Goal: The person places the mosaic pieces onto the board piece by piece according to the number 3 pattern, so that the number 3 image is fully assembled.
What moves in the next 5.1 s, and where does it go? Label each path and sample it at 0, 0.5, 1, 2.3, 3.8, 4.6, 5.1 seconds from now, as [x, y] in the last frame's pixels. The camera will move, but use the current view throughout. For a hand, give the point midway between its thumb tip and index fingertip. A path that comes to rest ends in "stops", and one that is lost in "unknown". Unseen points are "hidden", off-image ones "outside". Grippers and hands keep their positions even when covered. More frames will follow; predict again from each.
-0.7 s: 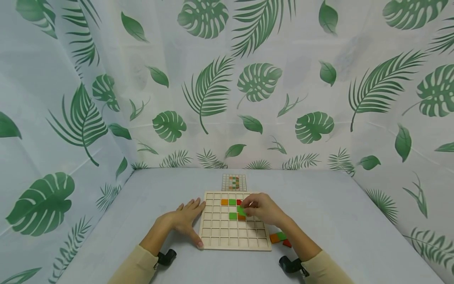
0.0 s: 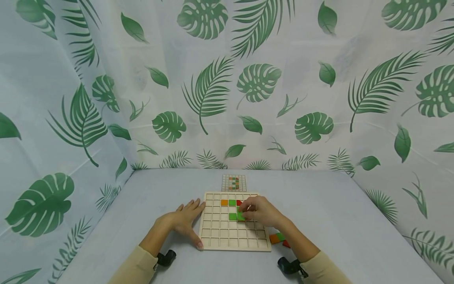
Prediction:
right hand: [247, 214] [247, 219] [247, 221] [248, 224] [253, 216] [269, 213] [279, 222]

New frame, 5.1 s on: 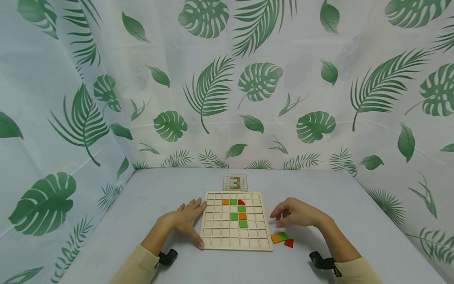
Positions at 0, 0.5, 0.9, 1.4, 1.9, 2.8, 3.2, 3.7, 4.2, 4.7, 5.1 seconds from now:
red quarter-circle tile: [289, 243] [289, 243] [288, 242] [286, 222] [284, 222] [282, 219] [276, 210] [262, 204] [251, 212] [247, 217] [244, 225]
right hand: [281, 221] [290, 235] [294, 235] [292, 223] [291, 224] [287, 220] [282, 209] [267, 202] [258, 209] [255, 215] [253, 222]

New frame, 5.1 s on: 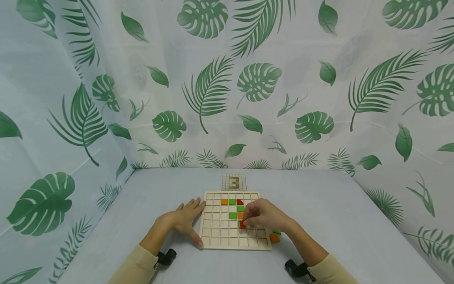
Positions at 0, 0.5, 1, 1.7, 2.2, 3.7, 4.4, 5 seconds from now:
right hand: [251, 222] [252, 229] [251, 230] [251, 232] [251, 232] [267, 216] [275, 224] [280, 230]

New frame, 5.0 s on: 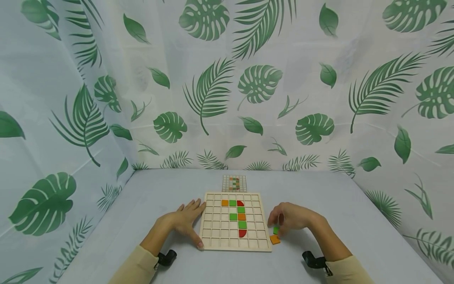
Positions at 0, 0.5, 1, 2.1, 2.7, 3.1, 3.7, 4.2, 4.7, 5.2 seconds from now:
green square tile: [276, 230] [277, 229] [276, 228] [268, 206] [252, 203] [244, 208] [235, 213] [233, 227] [233, 232] [233, 233]
right hand: [280, 231] [283, 230] [284, 229] [271, 203] [259, 202] [252, 206] [242, 213] [240, 226] [241, 230] [241, 232]

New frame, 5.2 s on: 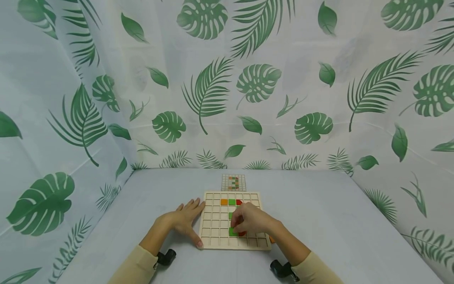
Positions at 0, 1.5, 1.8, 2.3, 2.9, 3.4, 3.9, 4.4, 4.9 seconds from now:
orange square tile: [272, 240] [272, 240] [272, 240] [272, 240] [272, 238] [272, 232] [268, 224] [264, 214] [252, 202]
right hand: [241, 231] [252, 221] [257, 221] [266, 225] [279, 235] [280, 232] [274, 223] [267, 215] [255, 200]

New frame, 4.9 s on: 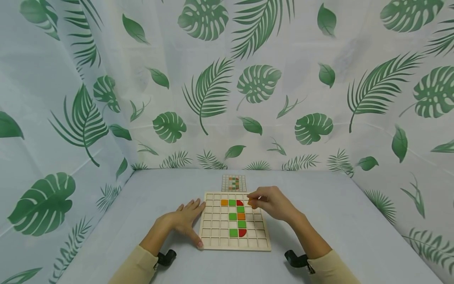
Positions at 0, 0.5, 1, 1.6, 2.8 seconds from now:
orange square tile: [253, 203] [243, 205] [232, 218] [226, 227] [224, 233]
right hand: [255, 201] [248, 205] [238, 218] [233, 226] [232, 232]

